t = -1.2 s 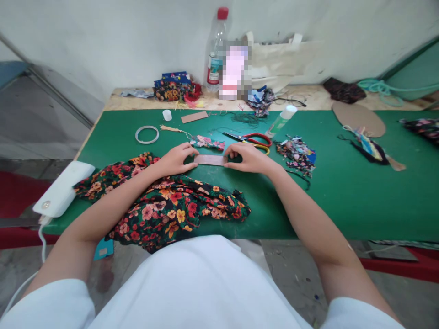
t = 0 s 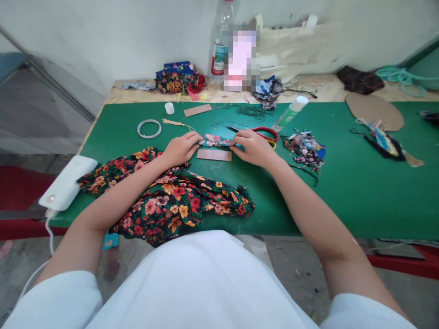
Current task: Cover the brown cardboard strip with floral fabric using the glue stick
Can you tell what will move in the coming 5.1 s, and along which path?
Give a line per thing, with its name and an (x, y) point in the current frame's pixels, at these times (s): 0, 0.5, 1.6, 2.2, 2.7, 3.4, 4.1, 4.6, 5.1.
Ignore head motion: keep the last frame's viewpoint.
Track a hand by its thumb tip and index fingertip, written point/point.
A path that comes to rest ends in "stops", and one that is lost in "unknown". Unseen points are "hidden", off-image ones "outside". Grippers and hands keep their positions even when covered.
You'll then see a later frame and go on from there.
brown cardboard strip: (215, 154) (215, 154) (213, 155) (220, 159) (229, 145) (214, 154) (205, 127) (211, 145) (210, 155)
small floral fabric piece: (215, 141) (216, 142) (215, 143) (216, 144) (213, 158) (208, 160) (208, 160) (208, 159) (209, 163)
left hand: (196, 145)/(200, 143) (196, 151)/(201, 148) (197, 149)/(204, 146) (193, 151)/(204, 148) (186, 161)/(197, 161) (198, 159)/(199, 141) (193, 144)/(190, 135) (201, 156)/(197, 153) (197, 163)/(196, 155)
right hand: (230, 147)/(228, 149) (232, 147)/(228, 149) (229, 161)/(228, 151) (236, 164)/(237, 158) (238, 157)/(237, 151) (224, 160)/(234, 161) (225, 147)/(228, 153) (225, 163)/(221, 166) (228, 167)/(226, 170)

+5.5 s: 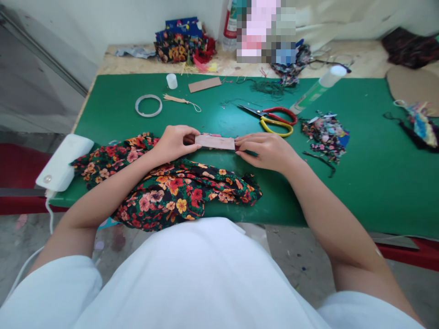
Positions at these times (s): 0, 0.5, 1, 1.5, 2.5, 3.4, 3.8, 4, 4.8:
right hand: (237, 151)/(236, 155) (237, 149)/(236, 153) (237, 149)/(236, 151) (235, 148)/(232, 148) (234, 150)/(233, 151) (233, 150)/(234, 152) (232, 151)/(227, 150) (230, 151)/(223, 146) (228, 146)/(233, 136)

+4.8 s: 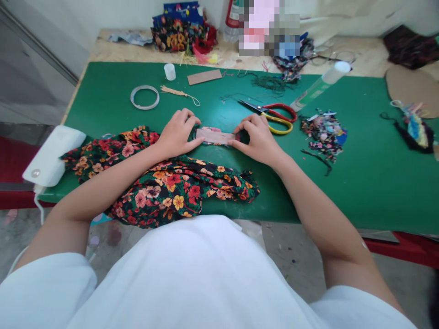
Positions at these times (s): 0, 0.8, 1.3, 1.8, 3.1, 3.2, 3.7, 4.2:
brown cardboard strip: (215, 136) (215, 136) (218, 115) (214, 124) (219, 141) (218, 143) (216, 144) (217, 147)
small floral fabric piece: (216, 142) (217, 132) (225, 106) (222, 115) (225, 128) (224, 129) (223, 131) (224, 135)
left hand: (202, 138)/(199, 125) (207, 133)/(202, 126) (214, 114)/(206, 109) (212, 132)/(205, 128) (220, 134)/(210, 137) (218, 130)/(212, 131) (219, 135)/(205, 134) (216, 133)/(212, 127)
right hand: (227, 142)/(233, 132) (221, 138)/(227, 142) (214, 119)/(229, 126) (211, 128)/(226, 135) (212, 133)/(228, 144) (211, 135)/(227, 145) (208, 138)/(225, 147) (210, 139)/(229, 147)

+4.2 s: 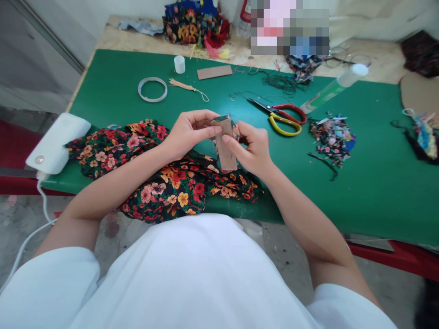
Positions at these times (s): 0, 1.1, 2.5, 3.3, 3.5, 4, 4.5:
brown cardboard strip: (226, 143) (226, 135) (223, 116) (223, 114) (222, 114) (222, 113) (218, 109)
small floral fabric piece: (234, 132) (234, 124) (233, 109) (233, 108) (233, 108) (233, 108) (228, 104)
left hand: (228, 129)/(222, 123) (230, 140)/(220, 136) (231, 148)/(225, 141) (232, 153)/(229, 147) (236, 147)/(228, 146) (231, 145)/(218, 146) (224, 139)/(218, 140)
right hand: (219, 135)/(238, 145) (224, 127)/(243, 142) (228, 124)/(244, 139) (227, 122)/(242, 138) (225, 124)/(240, 138) (223, 129)/(237, 143) (222, 131)/(237, 148)

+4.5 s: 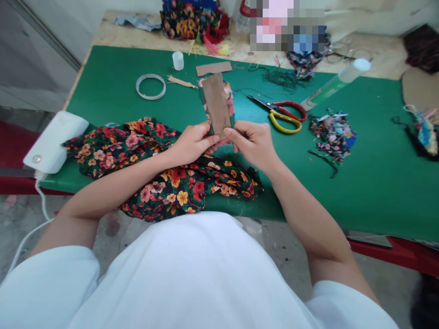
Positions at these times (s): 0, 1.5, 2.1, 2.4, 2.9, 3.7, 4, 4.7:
brown cardboard strip: (217, 106) (218, 110) (218, 110) (216, 109) (209, 125) (214, 132) (213, 133) (214, 118)
small floral fabric piece: (228, 101) (228, 104) (227, 105) (227, 103) (217, 116) (223, 125) (221, 125) (225, 113)
left hand: (224, 137)/(217, 138) (228, 123)/(223, 124) (228, 128)/(218, 128) (227, 127)/(219, 124) (207, 99)/(203, 104) (216, 111)/(215, 108) (214, 112)/(212, 106) (218, 113)/(213, 107)
right hand: (222, 128)/(236, 145) (234, 124)/(238, 137) (232, 124)/(239, 138) (219, 130)/(242, 142) (219, 145)/(241, 149) (216, 141)/(235, 152) (213, 144)/(231, 153) (213, 139)/(219, 150)

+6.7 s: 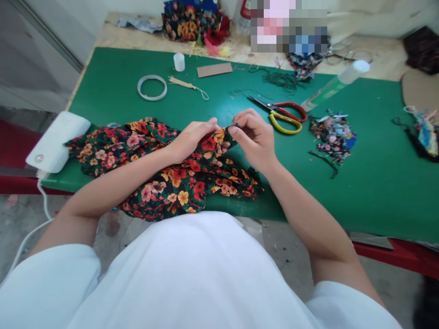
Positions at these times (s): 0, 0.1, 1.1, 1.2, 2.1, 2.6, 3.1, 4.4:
brown cardboard strip: (221, 131) (221, 130) (223, 122) (221, 121) (223, 121) (219, 114) (214, 107) (209, 117)
small floral fabric piece: (217, 139) (219, 144) (215, 142) (214, 142) (220, 137) (216, 132) (211, 122) (203, 127)
green and white glue stick: (337, 85) (337, 85) (337, 85) (337, 85) (289, 96) (264, 102) (248, 115) (232, 123)
left hand: (229, 118)/(218, 140) (233, 130)/(223, 144) (229, 125)/(219, 136) (233, 126)/(221, 136) (235, 126)/(228, 134) (230, 119)/(221, 127) (222, 116)/(217, 123) (209, 122)/(219, 109)
right hand: (228, 127)/(234, 136) (227, 126)/(233, 135) (219, 136)/(220, 133) (222, 135)/(223, 128) unknown

